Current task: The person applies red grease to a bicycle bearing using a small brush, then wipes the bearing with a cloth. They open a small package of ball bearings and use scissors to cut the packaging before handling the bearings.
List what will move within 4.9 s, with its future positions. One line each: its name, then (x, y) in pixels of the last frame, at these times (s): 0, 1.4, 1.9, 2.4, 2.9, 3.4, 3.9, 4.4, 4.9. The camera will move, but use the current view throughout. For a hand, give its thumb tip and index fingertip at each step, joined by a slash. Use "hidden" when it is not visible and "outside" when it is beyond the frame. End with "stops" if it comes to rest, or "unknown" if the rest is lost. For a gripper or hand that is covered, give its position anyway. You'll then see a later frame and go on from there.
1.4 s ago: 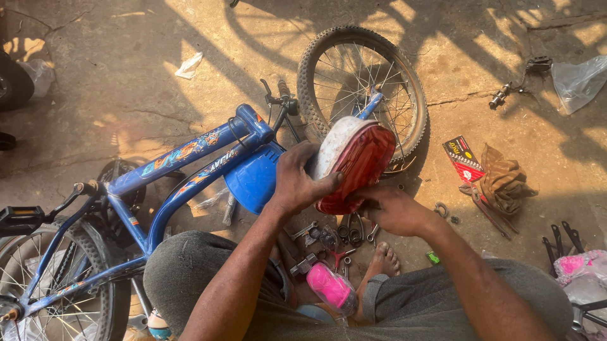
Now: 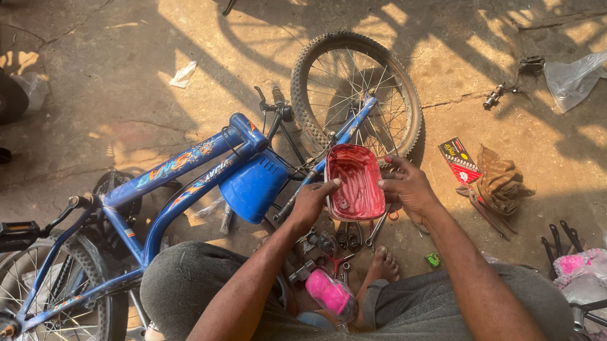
red grease tub: (355, 183) (342, 110) stops
left hand: (337, 181)/(341, 195) (333, 167)/(351, 177) (340, 184)/(346, 185) (328, 179)/(347, 185) (324, 171)/(341, 185) (331, 184)/(340, 182) (332, 183)/(343, 185) (332, 175)/(344, 183) (339, 182)/(347, 186)
right hand: (381, 184)/(387, 161) (368, 227)/(376, 169) (382, 238)/(369, 183) (377, 245)/(379, 188) (365, 248)/(381, 197) (380, 253)/(394, 196) (377, 236)/(391, 182) (353, 238)/(382, 189) (365, 242)/(390, 189)

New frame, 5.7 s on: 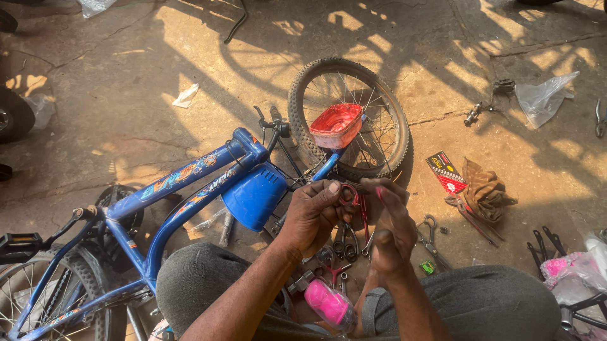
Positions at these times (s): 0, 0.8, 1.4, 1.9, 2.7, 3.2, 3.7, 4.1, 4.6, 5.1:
silver bearing ring: (348, 194) (355, 194) (380, 228) (393, 246) stops
dark metal bearing cup: hidden hidden hidden hidden hidden (339, 191) (329, 213) hidden hidden hidden
brown cloth rag: (484, 192) (484, 192) (484, 192) (484, 192) (495, 175) (417, 147) (341, 244) (323, 191) (334, 205) (332, 195)
left hand: (333, 183)/(342, 192) (349, 195)/(350, 197) (351, 219)/(352, 211) (343, 252)/(346, 239) (378, 236)/(380, 244) (320, 168)/(341, 191) (314, 192)/(334, 199) (329, 196)/(325, 197) (334, 172)/(337, 175) (339, 197)/(329, 174)
right hand: (387, 234)/(383, 188) (347, 207)/(366, 170) (381, 225)/(414, 209) (424, 200)/(451, 185) (513, 164)/(544, 139) (459, 168)/(517, 132) (349, 215)/(363, 184) (336, 198)/(348, 157) (347, 168)/(361, 129) (342, 177)/(330, 159)

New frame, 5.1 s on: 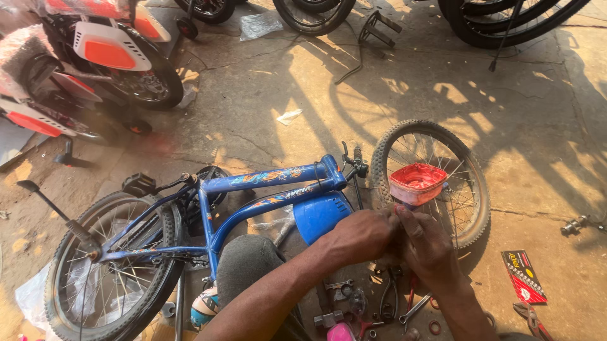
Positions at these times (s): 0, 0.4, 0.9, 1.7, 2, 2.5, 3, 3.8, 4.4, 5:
dark metal bearing cup: hidden hidden (390, 221) (416, 241) (417, 247) (414, 255) hidden hidden hidden (414, 251)
brown cloth rag: (394, 242) (392, 246) (406, 244) (444, 263) (443, 270) (422, 260) (410, 259) (389, 263) (384, 273) outside
left hand: (397, 248)/(394, 223) (392, 231)/(392, 216) (386, 225)/(391, 223) (405, 236)/(416, 234) (405, 240)/(418, 242) (410, 251)/(416, 253) (401, 253)/(401, 246) (389, 248)/(392, 232) (385, 239)/(388, 226) (398, 234)/(417, 252)
right hand: (407, 230)/(405, 207) (395, 221)/(402, 200) (397, 241)/(420, 220) (448, 246)/(476, 213) (444, 250)/(463, 213) (424, 251)/(428, 221) (412, 248)/(428, 222) (393, 239)/(410, 214) (394, 242)/(403, 221) outside

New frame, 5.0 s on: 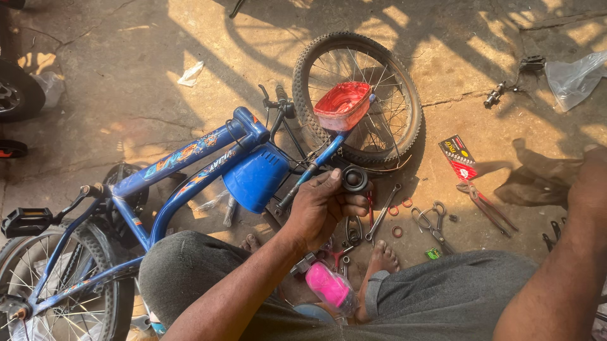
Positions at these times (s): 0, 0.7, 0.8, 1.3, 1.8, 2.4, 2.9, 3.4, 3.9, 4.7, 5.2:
dark metal bearing cup: (354, 179) (349, 187) (349, 187) (339, 184) (320, 170) (336, 179) (326, 171) (323, 178) (323, 173) (330, 178) (330, 186)
brown cloth rag: (536, 180) (489, 184) stops
left hand: (334, 169)/(357, 179) (328, 167)/(347, 185) (326, 167)/(345, 185) (315, 168)/(338, 181) (310, 175)/(322, 167) (318, 168)/(337, 175) (310, 170)/(326, 169) (304, 170)/(321, 174) (306, 163)/(325, 168) (312, 169)/(328, 172) (311, 169)/(328, 178)
right hand: (562, 154)/(602, 120) (367, 229)/(381, 166) (362, 229)/(375, 166) (394, 218)/(392, 160) (381, 230)/(374, 164) (385, 202)/(347, 157) (396, 205)/(355, 172) (362, 225)/(353, 167) (341, 234)/(350, 178) (364, 220)/(348, 173) (380, 198)/(354, 159)

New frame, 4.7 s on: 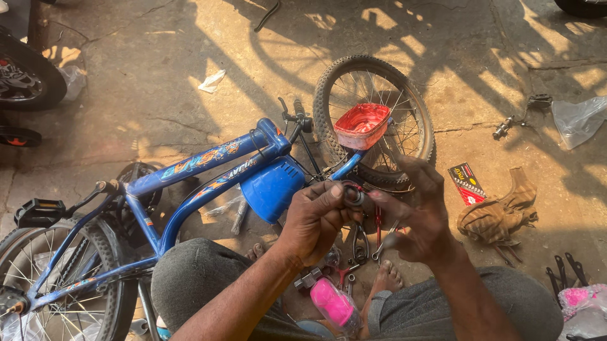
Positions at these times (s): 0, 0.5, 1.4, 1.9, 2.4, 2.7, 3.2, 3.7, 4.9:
brown cloth rag: (498, 214) (498, 214) (498, 214) (498, 214) (503, 208) (513, 199) (426, 137) (312, 144) (381, 215)
left hand: (336, 185)/(350, 190) (335, 185)/(351, 195) (340, 191)/(346, 186) (386, 194)/(382, 198) (395, 218)/(380, 221) (389, 211)/(378, 219) (400, 160)/(423, 173) (339, 140)/(328, 115) (384, 195)/(379, 193)
right hand: (389, 241)/(375, 193) (406, 219)/(380, 179) (363, 258)/(380, 201) (555, 183)/(591, 146) (452, 216)/(485, 206) (490, 210)/(503, 203) (461, 161)/(424, 127) (293, 235)/(324, 162) (338, 210)/(353, 187)

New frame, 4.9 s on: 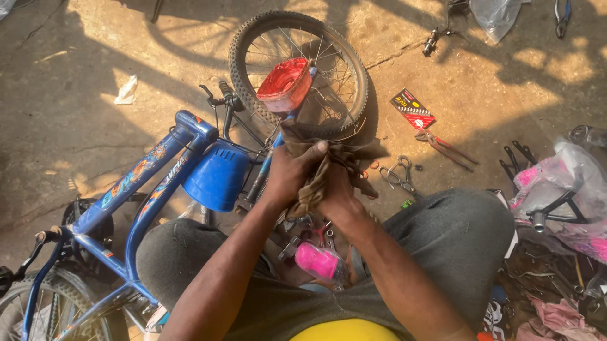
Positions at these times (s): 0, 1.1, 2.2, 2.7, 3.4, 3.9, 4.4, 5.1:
brown cloth rag: (327, 166) (367, 151) (324, 107) (161, 110) (154, 154) stops
small green ball bearing packet: (406, 205) (406, 205) (406, 205) (406, 205) (401, 178) (395, 150) (363, 161) (357, 166)
left hand: (323, 146)/(322, 146) (365, 146)/(372, 131) (305, 75)/(317, 77) (130, 93)/(147, 105) (248, 114)/(241, 98) (377, 171)/(381, 133) (361, 187)/(360, 148) (355, 182)/(359, 156)
right hand: (289, 176)/(297, 149) (419, 157)/(379, 115) (357, 145)/(380, 117) (448, 123)/(454, 116) (393, 211)/(395, 203) (400, 161)/(407, 144) (362, 184)/(378, 153) (351, 178)/(367, 157)

